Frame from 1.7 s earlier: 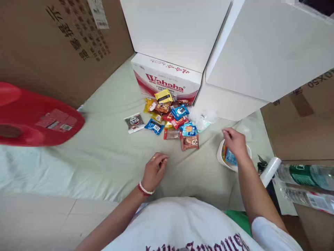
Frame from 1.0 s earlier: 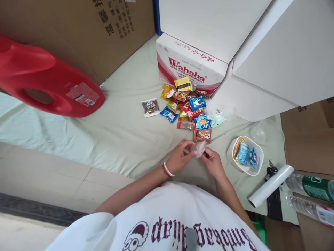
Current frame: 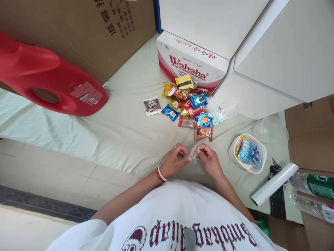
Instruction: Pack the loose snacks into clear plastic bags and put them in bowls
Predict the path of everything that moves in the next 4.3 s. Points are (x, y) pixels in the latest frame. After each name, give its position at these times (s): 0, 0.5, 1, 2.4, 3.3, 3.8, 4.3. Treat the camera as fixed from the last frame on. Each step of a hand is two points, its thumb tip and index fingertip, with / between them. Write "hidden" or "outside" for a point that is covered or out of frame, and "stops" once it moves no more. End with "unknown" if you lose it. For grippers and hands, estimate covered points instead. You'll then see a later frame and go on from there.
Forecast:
clear plastic wrap piece: (196, 149) (189, 157) (189, 163) (183, 168) (173, 165) (180, 166) (180, 166)
left hand: (192, 157)/(188, 156) (177, 147)/(173, 151) (154, 130)/(147, 122) (162, 160)/(158, 163) (148, 157)/(147, 155) (175, 153)/(178, 143) (172, 145)/(169, 133)
right hand: (196, 150)/(196, 152) (209, 155)/(210, 158) (208, 157)/(209, 158) (210, 169)/(211, 173) (207, 160)/(207, 160) (208, 139)/(210, 134) unknown

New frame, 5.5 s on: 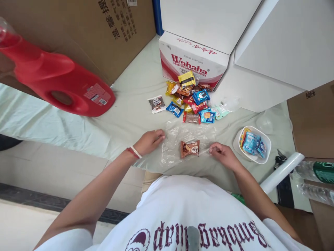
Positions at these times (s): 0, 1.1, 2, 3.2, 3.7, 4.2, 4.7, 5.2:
brown snack packet: (190, 149) (190, 149) (188, 147) (190, 145) (222, 142) (251, 132) (256, 133) (256, 133)
clear plastic wrap piece: (185, 143) (183, 141) (178, 140) (191, 143) (224, 140) (251, 131) (256, 132) (256, 132)
clear plastic wrap piece: hidden hidden hidden hidden hidden (217, 99) (214, 101) (210, 136)
left hand: (167, 137)/(165, 141) (171, 139)/(164, 132) (170, 141)/(166, 131) (189, 147)/(185, 134) (195, 155)/(193, 141) (179, 153)/(178, 148) (178, 153)/(178, 150) (198, 150)/(195, 145)
right hand: (210, 151)/(210, 152) (189, 131)/(187, 127) (189, 143)/(181, 139) (196, 146)/(192, 144) (230, 144)/(228, 137) (260, 129)/(256, 129) (218, 101)/(218, 103) (216, 134)/(217, 138)

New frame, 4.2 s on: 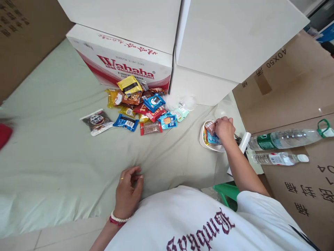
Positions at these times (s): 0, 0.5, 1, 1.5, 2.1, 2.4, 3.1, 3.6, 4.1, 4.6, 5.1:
brown snack packet: (211, 128) (214, 127) (214, 127) (214, 127) (214, 127) (214, 127) (213, 129) (213, 130) (209, 135) stops
clear plastic wrap piece: (211, 127) (214, 127) (214, 127) (214, 127) (214, 127) (214, 127) (213, 129) (213, 130) (209, 135) stops
clear plastic wrap piece: (175, 102) (172, 103) (172, 145) (166, 153) (158, 154) (159, 156) (147, 168) (150, 178) (140, 167) (144, 166) (152, 165)
left hand: (142, 175)/(140, 169) (141, 177)/(142, 172) (161, 167)/(157, 161) (152, 157)/(151, 159) (159, 166)/(157, 167) (148, 158)/(148, 161) (139, 176)/(136, 167) (145, 177)/(142, 173) (132, 170)/(138, 173) (129, 170)/(126, 172) (136, 156)/(139, 163)
right hand: (218, 122)/(215, 123) (176, 104)/(176, 105) (175, 143)/(179, 146) (178, 146)/(183, 149) (156, 160)/(158, 161) (167, 157)/(168, 158) (207, 125)/(206, 123) (216, 123)/(214, 122) (190, 141)/(188, 143) (158, 161)/(162, 163) (167, 164)/(172, 169)

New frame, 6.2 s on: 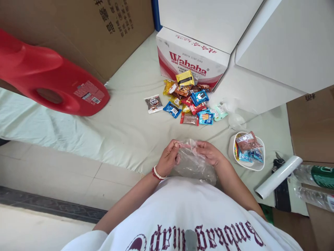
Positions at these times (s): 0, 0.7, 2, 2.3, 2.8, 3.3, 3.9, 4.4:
blue cookie packet: (200, 97) (200, 97) (198, 98) (200, 99) (203, 108) (183, 144) (178, 145) (178, 145)
clear plastic wrap piece: (192, 160) (192, 144) (188, 149) (188, 149) (188, 149) (188, 149) (177, 147) (177, 139)
left hand: (177, 142)/(179, 147) (176, 145)/(179, 141) (171, 146)/(177, 137) (173, 146)/(178, 138) (174, 148)/(175, 137) (163, 153)/(162, 139) (157, 174)/(159, 171) (155, 144)/(155, 147)
right hand: (195, 146)/(192, 144) (213, 128)/(214, 129) (203, 102)/(199, 92) (205, 104)/(201, 90) (199, 118)/(200, 103) (185, 150)/(183, 140) (200, 166)/(197, 163) (202, 145)/(203, 147)

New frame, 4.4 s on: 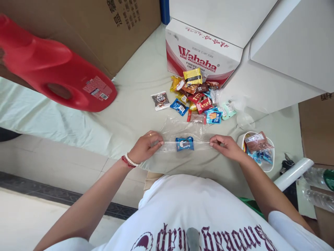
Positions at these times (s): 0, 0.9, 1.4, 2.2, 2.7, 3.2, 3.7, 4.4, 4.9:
blue cookie packet: (184, 144) (184, 144) (177, 143) (190, 142) (181, 139) (224, 148) (253, 158) stops
clear plastic wrap piece: (185, 138) (184, 137) (170, 143) (191, 141) (182, 139) (225, 148) (253, 158) stops
clear plastic wrap piece: hidden hidden hidden hidden hidden (247, 117) (247, 117) (247, 117) (227, 113)
left hand: (163, 142)/(163, 145) (167, 135)/(164, 133) (160, 135)/(160, 135) (184, 143)/(188, 142) (183, 142)/(179, 135) (196, 150)/(194, 146) (187, 150)/(185, 150) (164, 154)/(165, 153) (168, 154)/(169, 155)
right hand: (210, 144)/(210, 146) (183, 122)/(182, 122) (186, 147)/(176, 145) (200, 141)/(201, 135) (184, 151)/(182, 141) (229, 157)/(228, 146) (260, 158)/(254, 155) (264, 118)/(261, 117) (231, 112)/(233, 115)

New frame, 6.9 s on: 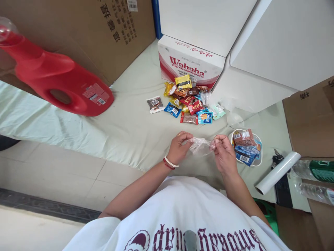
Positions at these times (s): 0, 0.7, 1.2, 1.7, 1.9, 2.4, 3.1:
clear plastic wrap piece: (200, 146) (196, 146) (202, 144) (195, 149) (190, 142) (201, 147) (200, 158)
left hand: (197, 141)/(195, 142) (188, 138)/(185, 140) (197, 160)/(188, 143) (186, 151)/(186, 152) (172, 144)/(172, 144) (178, 180)/(175, 185) (194, 143)/(192, 146)
right hand: (216, 139)/(215, 139) (207, 137)/(206, 138) (201, 139)/(203, 142) (196, 145)/(197, 147) (204, 142)/(205, 144) (212, 134)/(212, 136) (208, 137)/(208, 138)

